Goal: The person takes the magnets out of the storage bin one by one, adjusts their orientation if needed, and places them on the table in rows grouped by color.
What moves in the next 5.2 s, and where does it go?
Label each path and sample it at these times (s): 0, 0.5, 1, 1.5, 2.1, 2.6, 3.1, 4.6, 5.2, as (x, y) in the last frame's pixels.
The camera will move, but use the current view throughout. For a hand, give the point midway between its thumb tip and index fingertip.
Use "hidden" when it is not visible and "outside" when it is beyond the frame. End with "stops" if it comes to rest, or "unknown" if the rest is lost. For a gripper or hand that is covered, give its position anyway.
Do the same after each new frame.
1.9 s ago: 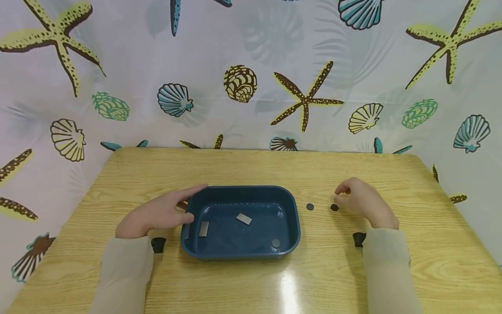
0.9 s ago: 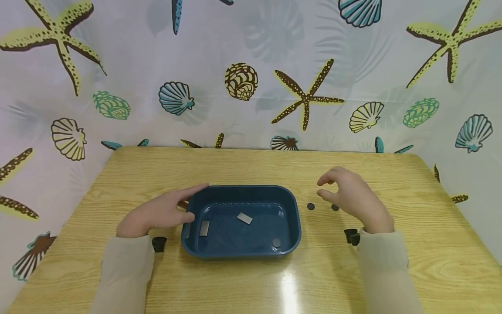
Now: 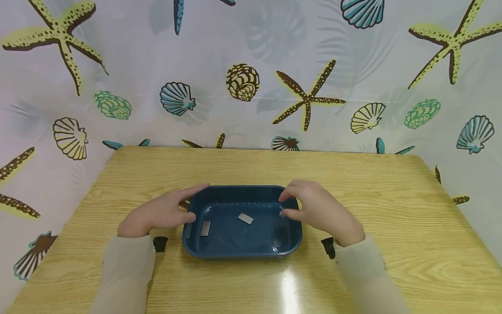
dark round magnet: (277, 242) (277, 242) (277, 242) (277, 242) hidden hidden hidden (275, 214) (284, 207)
right hand: (266, 204) (261, 213) (259, 219) (260, 222) (257, 223) (253, 221) (252, 228) (261, 212) (269, 205)

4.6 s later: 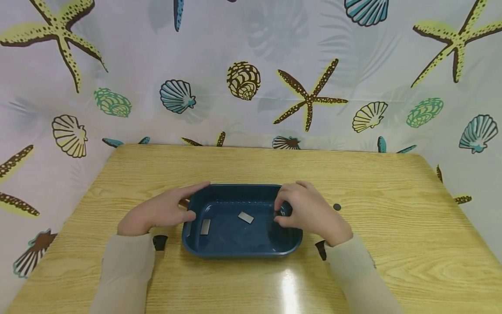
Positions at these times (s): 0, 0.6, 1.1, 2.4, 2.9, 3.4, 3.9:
dark round magnet: (276, 214) (285, 206) (300, 200) (331, 192) (343, 192) (347, 194) (351, 198)
right hand: (262, 211) (270, 204) (282, 198) (309, 192) (319, 192) (322, 193) (327, 196)

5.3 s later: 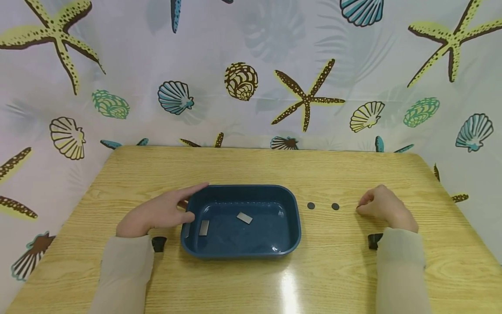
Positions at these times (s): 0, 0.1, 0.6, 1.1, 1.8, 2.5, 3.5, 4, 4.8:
right hand: (334, 203) (336, 202) (339, 204) (337, 201) (324, 189) (316, 188) (303, 186) (288, 184) (263, 193)

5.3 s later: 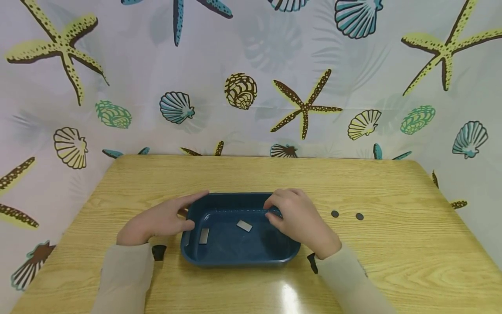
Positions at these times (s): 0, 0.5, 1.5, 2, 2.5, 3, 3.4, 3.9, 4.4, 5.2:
silver rectangular magnet: (244, 226) (244, 226) (244, 226) (243, 226) (242, 232) (246, 241) (246, 241) (247, 247) (248, 247) (251, 227)
right hand: (252, 208) (242, 217) (234, 225) (232, 228) (233, 233) (234, 234) (236, 236) (238, 238) (240, 240) (243, 221)

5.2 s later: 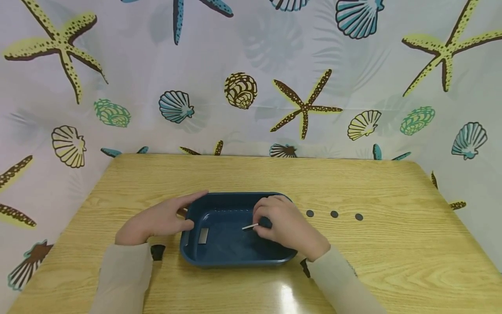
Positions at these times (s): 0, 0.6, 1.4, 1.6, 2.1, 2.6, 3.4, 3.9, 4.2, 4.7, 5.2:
silver rectangular magnet: (250, 227) (257, 216) (290, 195) (295, 194) (311, 194) (318, 204) (316, 220) (319, 231) stops
right hand: (242, 221) (248, 211) (276, 193) (281, 192) (296, 191) (302, 200) (301, 215) (304, 223) (303, 222) stops

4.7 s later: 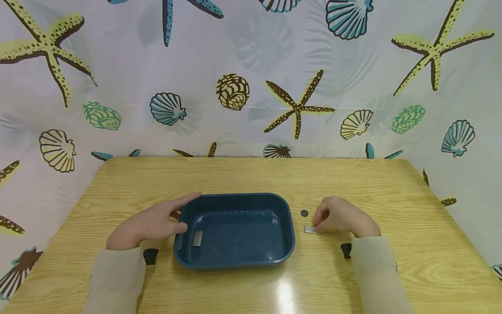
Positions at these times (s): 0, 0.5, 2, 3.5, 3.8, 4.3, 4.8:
right hand: (296, 221) (294, 222) (287, 203) (246, 218) (241, 222) (236, 225) (230, 230)

